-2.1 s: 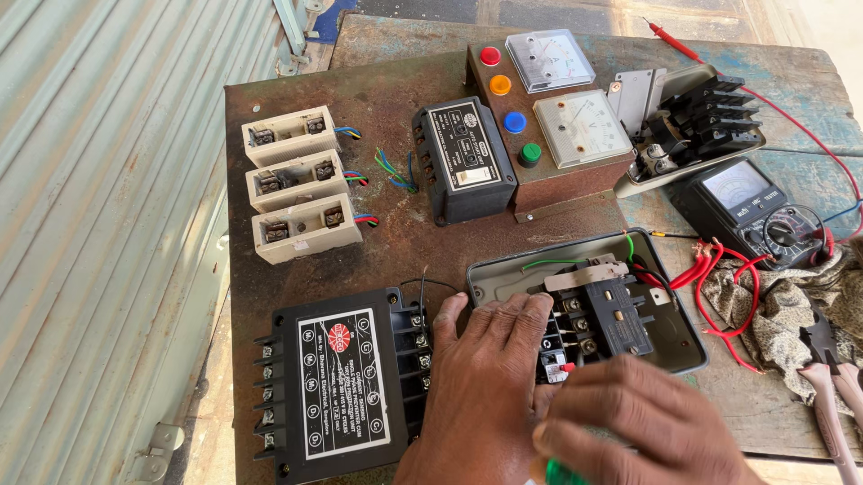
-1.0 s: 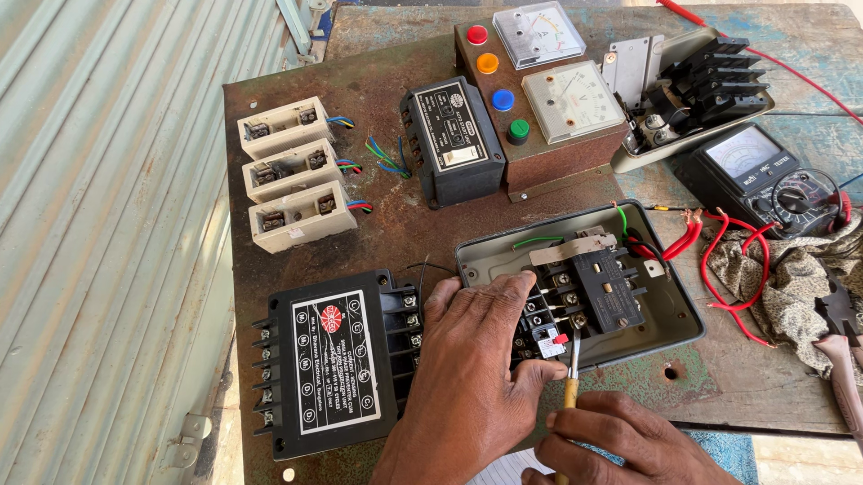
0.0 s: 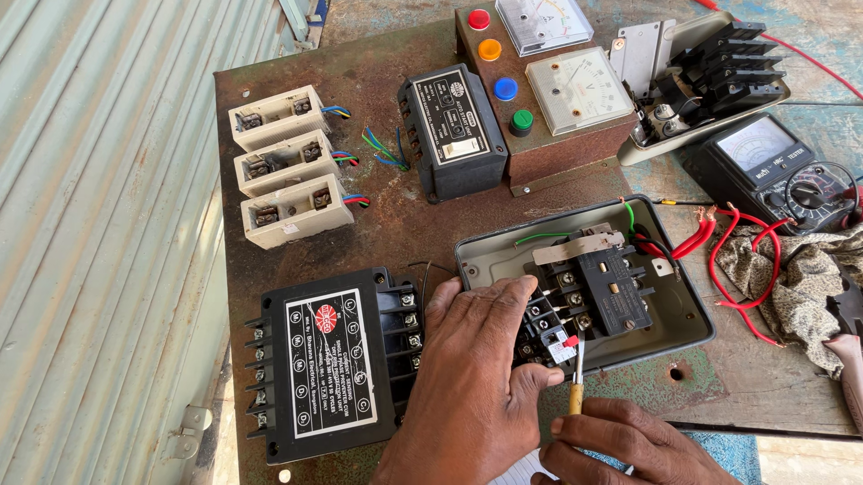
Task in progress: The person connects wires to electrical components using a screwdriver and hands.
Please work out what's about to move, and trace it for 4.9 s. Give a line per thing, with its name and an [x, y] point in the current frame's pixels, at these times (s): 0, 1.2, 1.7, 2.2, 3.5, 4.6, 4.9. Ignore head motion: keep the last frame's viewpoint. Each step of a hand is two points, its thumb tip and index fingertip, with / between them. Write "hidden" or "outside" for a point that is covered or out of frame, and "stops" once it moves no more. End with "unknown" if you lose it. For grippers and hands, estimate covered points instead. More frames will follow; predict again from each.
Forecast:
green-handled screwdriver: [574, 426] [645, 206] [497, 203] [493, 201] [437, 233] [436, 262] [458, 232]
left hand: [541, 372]/[526, 283] [563, 374]/[536, 277] [561, 373]/[532, 275] [560, 369]/[529, 269] [561, 366]/[503, 261] [556, 364]/[515, 265] [565, 371]/[527, 278]
right hand: [553, 480]/[546, 454] [601, 245]/[594, 226] [502, 259]/[507, 240] [500, 255]/[504, 237] [454, 272]/[486, 255] [453, 297]/[438, 274] [486, 276]/[516, 265]

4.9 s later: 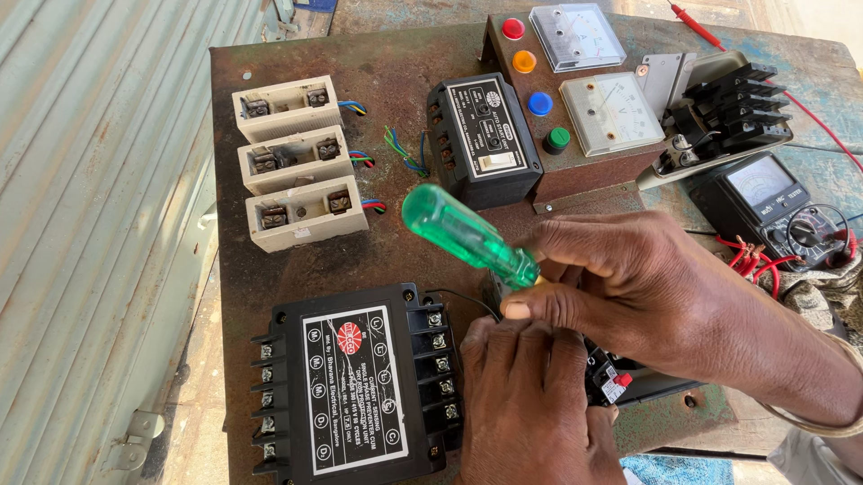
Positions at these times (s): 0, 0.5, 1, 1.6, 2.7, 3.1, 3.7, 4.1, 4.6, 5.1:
green-handled screwdriver: [502, 260] [501, 284] [727, 149] [556, 235] [474, 264] [520, 239] [841, 190] [848, 239] outside outside
left hand: [602, 418]/[569, 316] [603, 412]/[570, 301] [597, 416]/[569, 323] [600, 414]/[570, 326] [594, 412]/[568, 321] [581, 405]/[563, 291] [570, 411]/[586, 307] [597, 415]/[591, 313] [568, 415]/[595, 315] [575, 410]/[590, 313]
right hand: [534, 313]/[562, 303] [528, 336]/[545, 312] [676, 198]/[666, 194] [553, 295]/[551, 274] [502, 306]/[544, 293] [533, 295]/[558, 280] [810, 215]/[802, 140] outside/[812, 209] outside/[822, 269] outside/[828, 276]

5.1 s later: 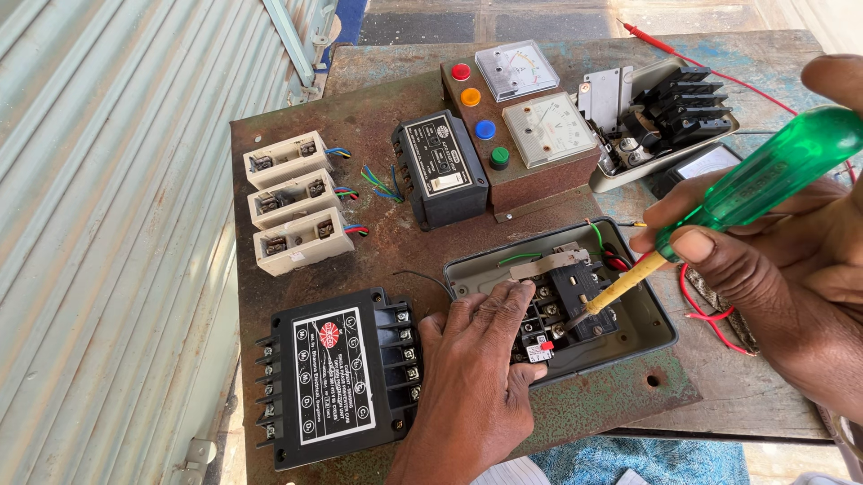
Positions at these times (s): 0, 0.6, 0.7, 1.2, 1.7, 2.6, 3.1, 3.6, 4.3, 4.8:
green-handled screwdriver: [708, 218] [720, 230] [719, 230] [717, 232] [663, 256] [671, 266] [653, 275] [666, 289] [662, 286] [661, 304]
right hand: [675, 242]/[660, 224] [670, 252]/[797, 113] [662, 250]/[789, 111] [659, 246]/[796, 109] [646, 273]/[699, 141] [665, 263]/[701, 149] [658, 295]/[680, 179] [654, 322]/[691, 194] [626, 311]/[675, 199] [669, 330]/[669, 219]

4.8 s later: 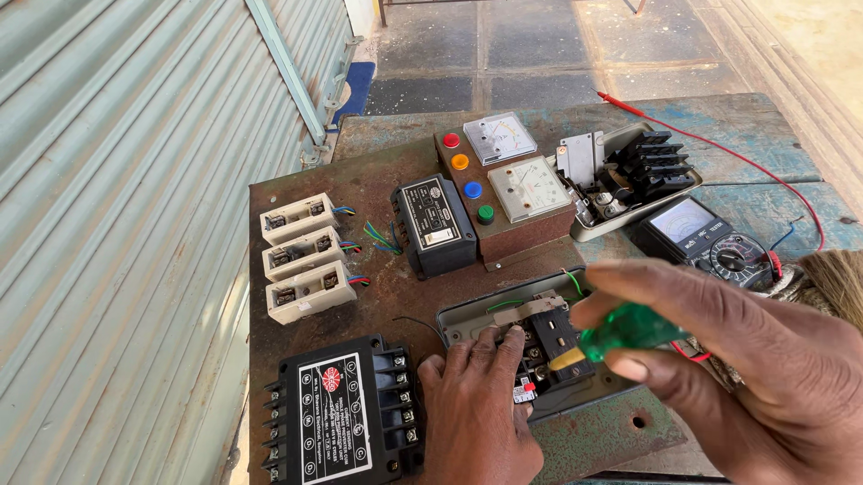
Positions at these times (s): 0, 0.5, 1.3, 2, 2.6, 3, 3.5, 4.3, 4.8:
green-handled screwdriver: [610, 337] [595, 313] [608, 291] [603, 311] [585, 316] [575, 316] [576, 297] [599, 276] [612, 286]
left hand: [517, 417]/[510, 330] [522, 414]/[514, 328] [523, 411]/[502, 330] [521, 424]/[502, 333] [503, 372]/[500, 340] [505, 371]/[502, 347] [502, 371]/[501, 342] [557, 370]/[544, 334] [577, 358]/[573, 346]
right hand: [620, 359]/[609, 267] [587, 337]/[598, 245] [646, 265]/[650, 315] [637, 295]/[645, 351] [589, 257]/[590, 316] [588, 255]/[608, 313] [591, 299]/[601, 348] [640, 183]/[603, 264] [646, 196]/[614, 271]

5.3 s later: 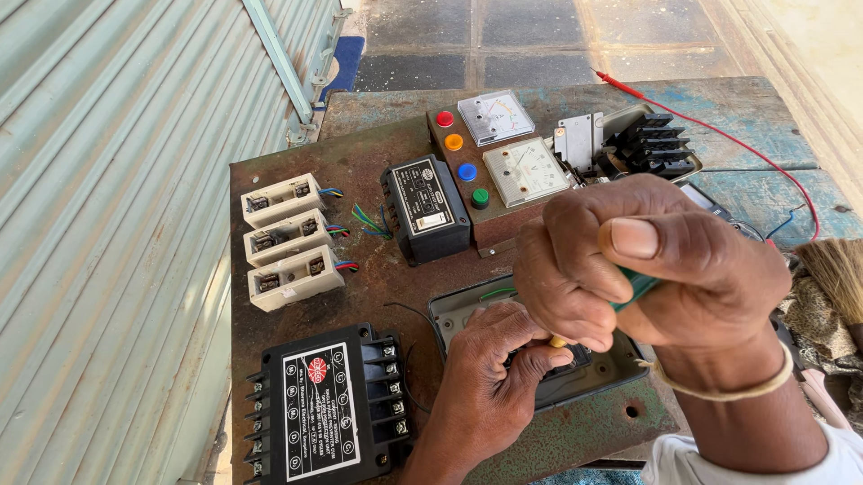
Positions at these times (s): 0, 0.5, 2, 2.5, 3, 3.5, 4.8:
green-handled screwdriver: [614, 296] [615, 307] [583, 305] [608, 247] [595, 277] [602, 289] [582, 282]
left hand: [568, 350]/[569, 333] [568, 355]/[567, 344] [577, 356]/[579, 329] [537, 326]/[550, 303] [555, 345]/[552, 332] [549, 346]/[545, 332] [561, 335]/[567, 314]
right hand: [642, 224]/[637, 293] [640, 277]/[644, 336] [594, 233]/[602, 310] [683, 91]/[639, 194] [669, 159]/[605, 263] [641, 200]/[636, 281] [561, 324]/[540, 248]

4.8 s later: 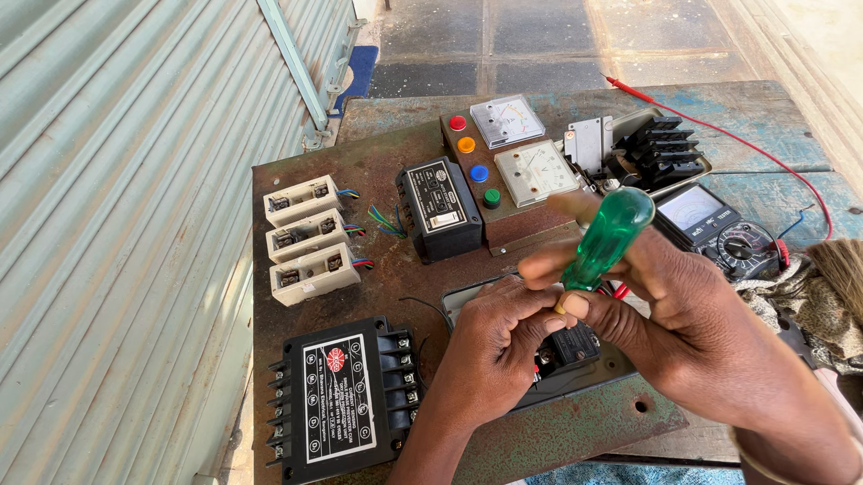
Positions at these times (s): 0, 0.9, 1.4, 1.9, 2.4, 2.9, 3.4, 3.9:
green-handled screwdriver: [588, 263] [582, 266] [579, 270] [582, 251] [602, 261] [631, 258] [620, 255] [610, 252]
left hand: [568, 319]/[574, 300] [575, 322]/[571, 304] [572, 321]/[574, 299] [567, 308]/[567, 301] [585, 317]/[560, 303] [587, 326]/[560, 316] [578, 325]/[568, 308] [588, 326]/[577, 305]
right hand: [568, 303]/[549, 231] [565, 310]/[550, 267] [564, 313]/[558, 278] [549, 292]/[573, 267] [563, 303]/[564, 284] [780, 172]/[665, 266] [642, 165]/[628, 259] [617, 169]/[604, 258]

